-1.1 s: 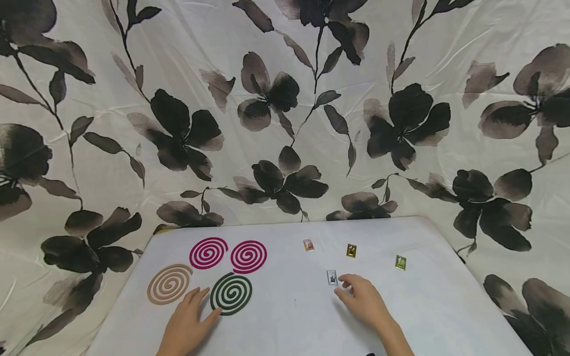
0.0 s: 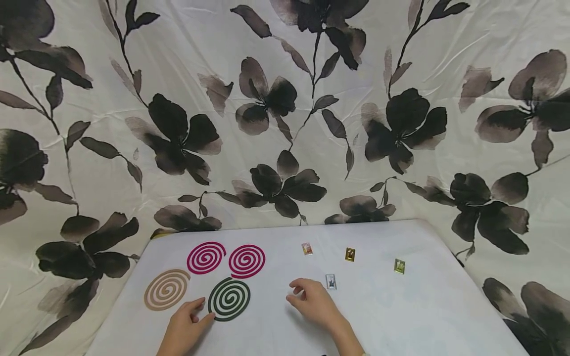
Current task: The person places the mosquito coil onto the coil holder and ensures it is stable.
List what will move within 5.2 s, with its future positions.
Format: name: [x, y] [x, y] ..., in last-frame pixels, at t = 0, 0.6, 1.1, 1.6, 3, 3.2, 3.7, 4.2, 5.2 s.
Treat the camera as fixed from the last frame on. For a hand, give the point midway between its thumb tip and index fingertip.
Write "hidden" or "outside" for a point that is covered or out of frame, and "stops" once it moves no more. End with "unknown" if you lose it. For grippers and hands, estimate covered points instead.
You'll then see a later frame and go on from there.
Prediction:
green mosquito coil: [229, 299] [229, 299] [229, 299] [229, 299] [231, 298] [232, 297] [237, 294] [238, 291] [249, 287]
left hand: [204, 304] [203, 302] [204, 299] [207, 295] [209, 290] [210, 289] [215, 286] [217, 283] [231, 283]
right hand: [280, 290] [260, 296] [251, 296] [243, 300] [236, 300] [238, 297] [243, 286] [243, 284] [254, 279]

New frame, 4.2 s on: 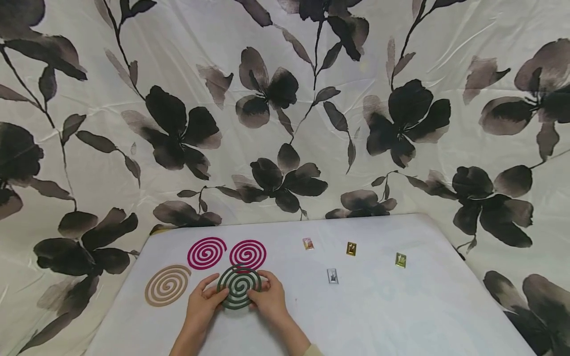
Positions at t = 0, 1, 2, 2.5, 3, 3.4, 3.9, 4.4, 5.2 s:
green mosquito coil: [239, 287] [250, 282] [271, 277] [280, 275] [288, 273] [294, 271] [299, 271] [305, 271] [315, 270]
left hand: [218, 279] [232, 278] [252, 272] [261, 270] [270, 269] [276, 268] [282, 268] [288, 266] [297, 266]
right hand: [244, 279] [255, 275] [274, 271] [283, 270] [290, 268] [296, 266] [300, 267] [307, 266] [315, 266]

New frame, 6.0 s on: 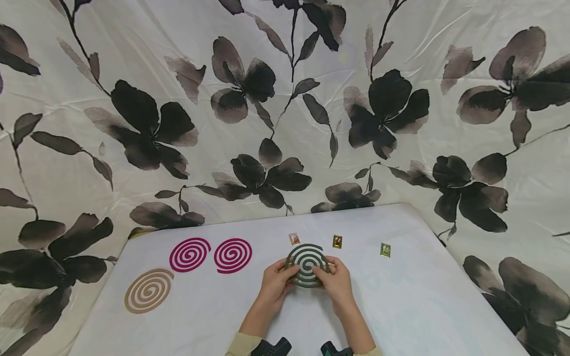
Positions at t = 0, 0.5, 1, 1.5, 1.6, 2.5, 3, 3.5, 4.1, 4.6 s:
green mosquito coil: [307, 265] [314, 264] [317, 263] stops
left hand: [290, 260] [297, 259] [301, 258] [302, 259] [302, 259] stops

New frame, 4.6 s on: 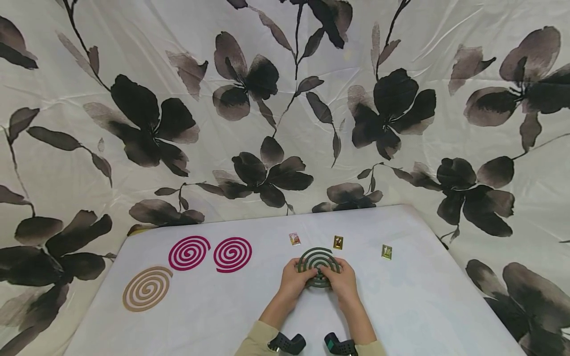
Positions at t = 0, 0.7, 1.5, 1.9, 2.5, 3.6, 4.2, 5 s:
left hand: [304, 264] [305, 265] [305, 265] [306, 265] [304, 265] [293, 271] [284, 286] [257, 298]
right hand: [316, 261] [316, 262] [316, 262] [316, 262] [317, 262] [330, 271] [333, 278] [293, 273]

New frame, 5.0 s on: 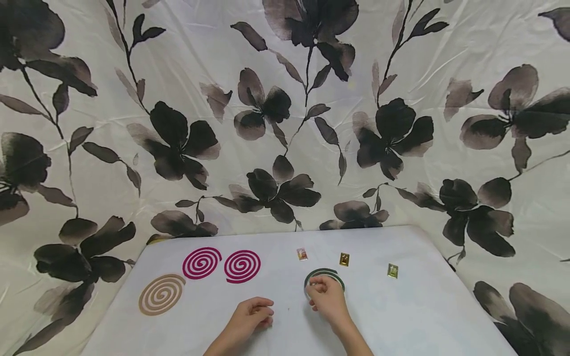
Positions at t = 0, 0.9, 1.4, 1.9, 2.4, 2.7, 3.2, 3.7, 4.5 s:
left hand: [264, 305] [224, 298] [197, 282] [200, 267] [204, 266] [210, 267] [215, 268] [216, 267] [220, 267]
right hand: [300, 282] [270, 275] [258, 265] [245, 257] [244, 256] [246, 258] [250, 261] stops

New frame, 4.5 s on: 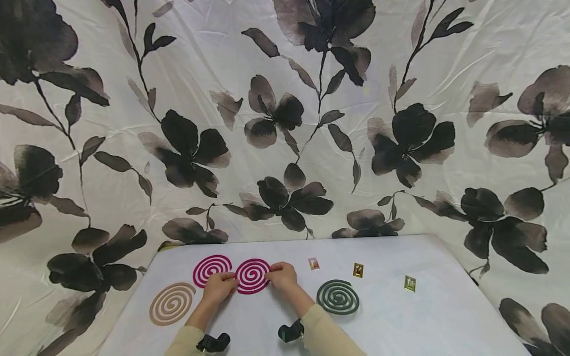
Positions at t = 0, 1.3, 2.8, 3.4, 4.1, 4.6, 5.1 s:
magenta mosquito coil: [253, 276] [256, 277] [268, 275] [275, 273] [282, 263] [285, 249] [292, 235]
left hand: [230, 275] [236, 271] [250, 270] [257, 267] [265, 256] [268, 244] [276, 230]
right hand: [260, 270] [260, 268] [270, 264] [277, 260] [283, 252] [285, 242] [291, 229]

